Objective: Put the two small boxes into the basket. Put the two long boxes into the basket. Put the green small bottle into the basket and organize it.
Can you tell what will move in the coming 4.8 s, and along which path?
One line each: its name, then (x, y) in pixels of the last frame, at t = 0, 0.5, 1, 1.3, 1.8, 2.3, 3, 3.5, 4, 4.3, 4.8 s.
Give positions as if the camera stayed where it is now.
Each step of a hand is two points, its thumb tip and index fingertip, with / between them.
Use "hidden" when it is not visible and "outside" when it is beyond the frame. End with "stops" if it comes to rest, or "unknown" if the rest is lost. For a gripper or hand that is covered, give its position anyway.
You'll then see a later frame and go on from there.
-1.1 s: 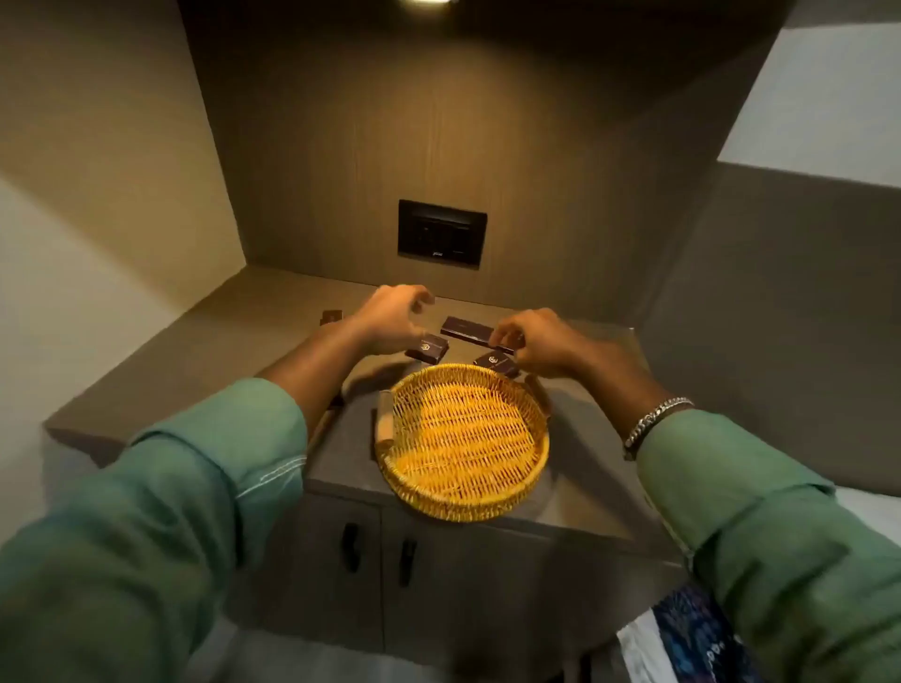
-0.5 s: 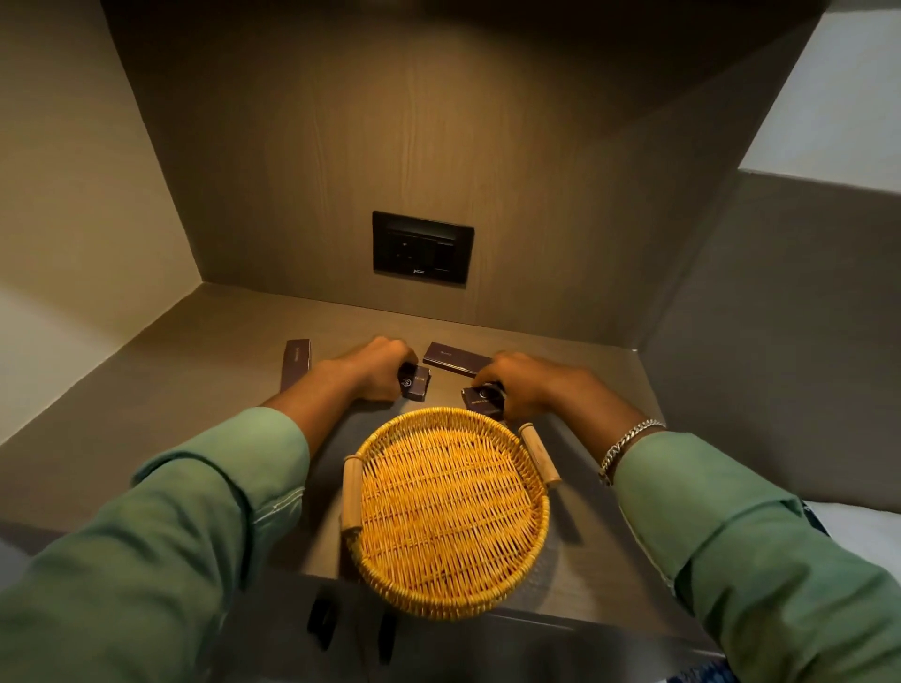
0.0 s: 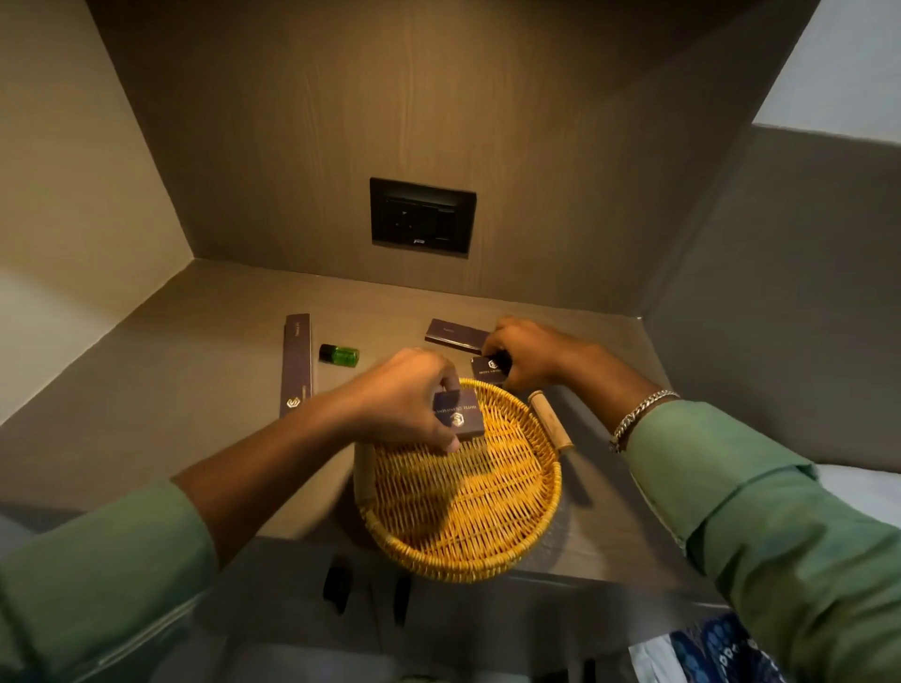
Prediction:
small square brown box: (458, 414) (451, 451) (449, 457) (455, 467) stops
small square brown box: (490, 368) (495, 435) (475, 510) (488, 522) stops
long brown box: (296, 366) (296, 366) (296, 366) (296, 366) (298, 375) (318, 326) (412, 460) (406, 473) (396, 473) stops
long brown box: (469, 339) (469, 339) (469, 339) (469, 339) (486, 343) (499, 301) (491, 423) (488, 432) stops
small green bottle: (339, 355) (339, 355) (339, 355) (339, 355) (339, 355) (339, 355) (339, 355) (339, 355) (339, 355) (343, 351) (396, 312)
left hand: (459, 446)/(459, 393) (446, 466)/(447, 423) (443, 463)/(450, 433) (431, 390)/(429, 356) (321, 356)/(293, 347) (334, 319)/(286, 219) (425, 426)/(367, 360) (418, 437)/(361, 372) (376, 359)/(338, 316) (335, 371)/(357, 334) (406, 331)/(407, 305)
right hand: (498, 390)/(486, 355) (511, 460)/(476, 409) (495, 540)/(461, 489) (489, 447)/(482, 421) (493, 354)/(487, 325) (489, 317)/(491, 279) (473, 439)/(474, 392) (465, 446)/(479, 408) (468, 427)/(490, 392) (483, 397)/(492, 360) (522, 404)/(521, 393)

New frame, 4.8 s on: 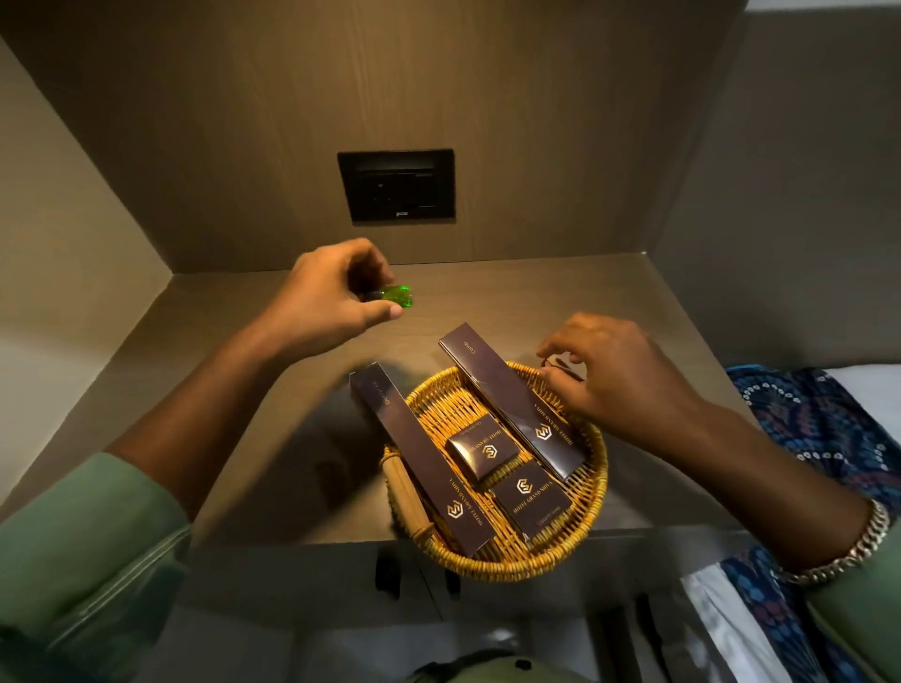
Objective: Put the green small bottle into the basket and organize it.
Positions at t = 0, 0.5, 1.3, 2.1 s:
small green bottle: (393, 297) (449, 400) (465, 423) (465, 423)
round yellow wicker basket: (496, 472) (496, 472) (513, 472) (397, 401)
left hand: (407, 314)/(402, 287) (452, 401)/(470, 375) (407, 475)/(391, 482) (313, 356)/(309, 363)
right hand: (542, 368)/(538, 356) (554, 370)/(547, 364) (556, 365)/(549, 364) (478, 333)/(479, 353)

